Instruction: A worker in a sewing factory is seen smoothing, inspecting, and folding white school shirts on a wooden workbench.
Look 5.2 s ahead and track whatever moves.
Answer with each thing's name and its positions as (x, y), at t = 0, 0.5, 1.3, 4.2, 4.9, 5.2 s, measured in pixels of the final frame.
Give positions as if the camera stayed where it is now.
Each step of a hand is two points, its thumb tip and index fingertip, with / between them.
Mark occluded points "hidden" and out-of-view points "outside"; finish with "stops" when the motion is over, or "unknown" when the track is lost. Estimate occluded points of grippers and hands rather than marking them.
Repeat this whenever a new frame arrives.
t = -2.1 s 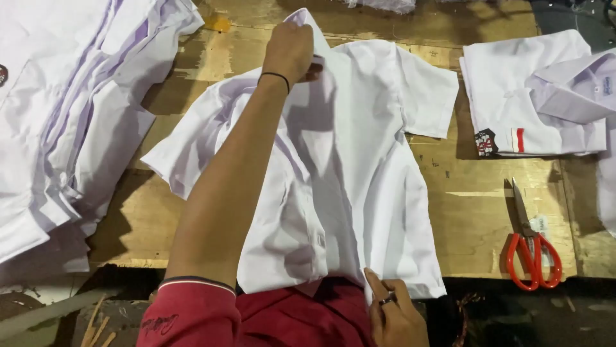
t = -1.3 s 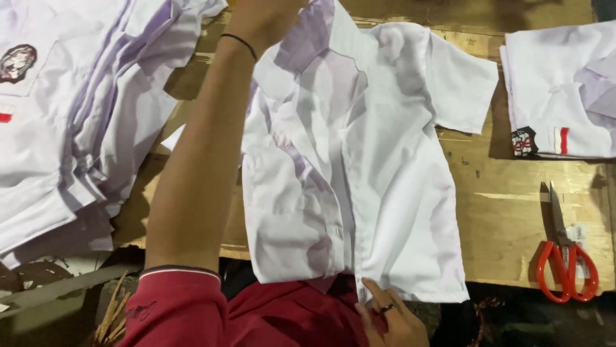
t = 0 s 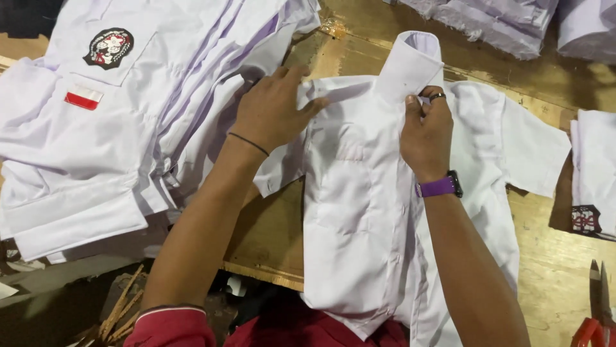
white short-sleeved school shirt: (406, 198) (413, 205) (416, 216) (417, 221) (414, 228) (423, 242)
left hand: (320, 103)/(305, 76) (316, 82)/(308, 90) (301, 312)/(298, 306) (325, 232)/(321, 197) (311, 229)/(304, 191) (320, 236)/(322, 212)
right hand: (417, 99)/(417, 95) (390, 205)/(379, 201) (413, 300)/(419, 285) outside/(365, 338) outside outside

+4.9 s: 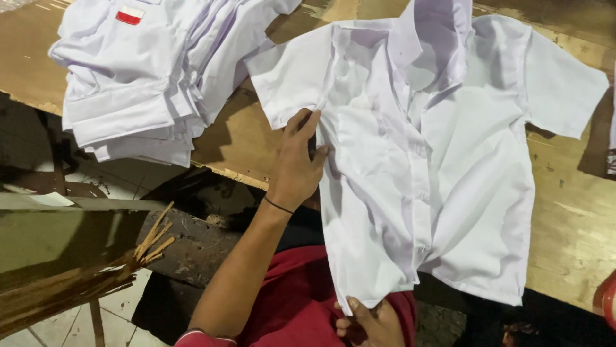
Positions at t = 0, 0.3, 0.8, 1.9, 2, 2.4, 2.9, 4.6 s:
white short-sleeved school shirt: (424, 154) (429, 155) (430, 153) (431, 142) (430, 142) (426, 144) (428, 141) (422, 149)
left hand: (322, 146)/(316, 110) (328, 148)/(331, 121) (402, 51)/(421, 44) (439, 32)/(457, 29) (416, 25)/(440, 32) (449, 29)/(437, 33) (411, 24)/(414, 18) (451, 73)/(477, 17)
right hand: (351, 296)/(343, 301) (360, 326)/(356, 325) (416, 245)/(429, 241) (404, 263)/(418, 250) (406, 264)/(417, 253) (407, 262)/(418, 250) (416, 259)/(420, 251) (417, 291)/(418, 277)

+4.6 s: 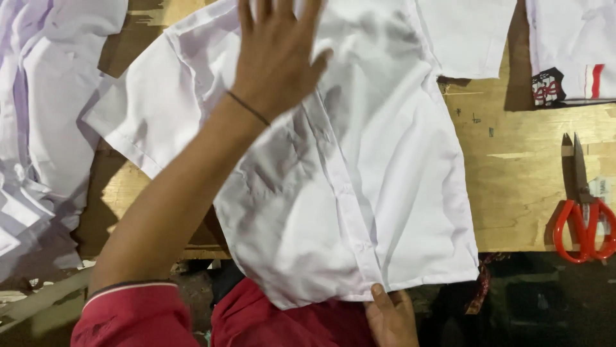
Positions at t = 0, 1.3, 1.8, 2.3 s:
white short-sleeved school shirt: (332, 145) (333, 142) (335, 145) (341, 158)
left hand: (329, 50)/outside (331, 259)/(314, 264) (248, 302)/(235, 273) (345, 231)/(347, 187)

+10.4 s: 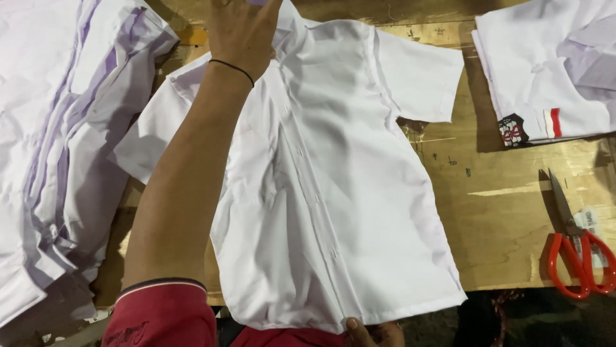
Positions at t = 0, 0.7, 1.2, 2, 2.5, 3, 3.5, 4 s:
left hand: (259, 43)/outside (272, 292)/(267, 272) outside outside (254, 240)/(261, 212) (266, 193)/(244, 147) (270, 197)/(244, 154) (344, 279)/(338, 243)
right hand: (349, 317)/(353, 330) (362, 330)/(358, 331) outside outside (353, 282)/(334, 261) (265, 221)/(265, 179) (278, 207)/(275, 175) (317, 160)/(317, 152)

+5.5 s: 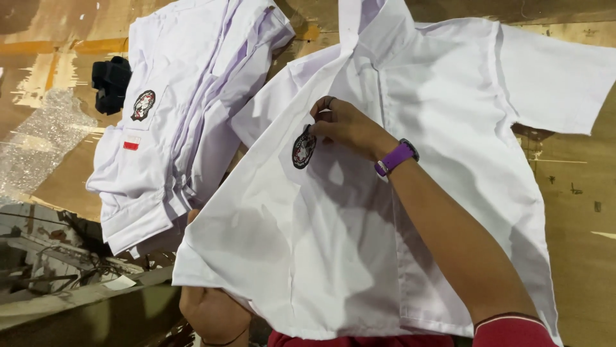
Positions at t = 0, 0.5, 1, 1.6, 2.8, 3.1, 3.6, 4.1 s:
white short-sleeved school shirt: (385, 183) (393, 181) (403, 167) (394, 159) (398, 167) (404, 170) (400, 164) (392, 168)
left hand: (189, 257)/(188, 212) (268, 283)/(287, 222) (402, 307)/(422, 263) (361, 44)/outside (336, 46)/(321, 40) (309, 42)/(309, 52) (316, 37)/(313, 32) outside
right hand: (310, 131)/(310, 120) (320, 117)/(315, 106) (389, 99)/(398, 92) (384, 30)/(376, 4) outside (462, 26)/(482, 20) outside outside

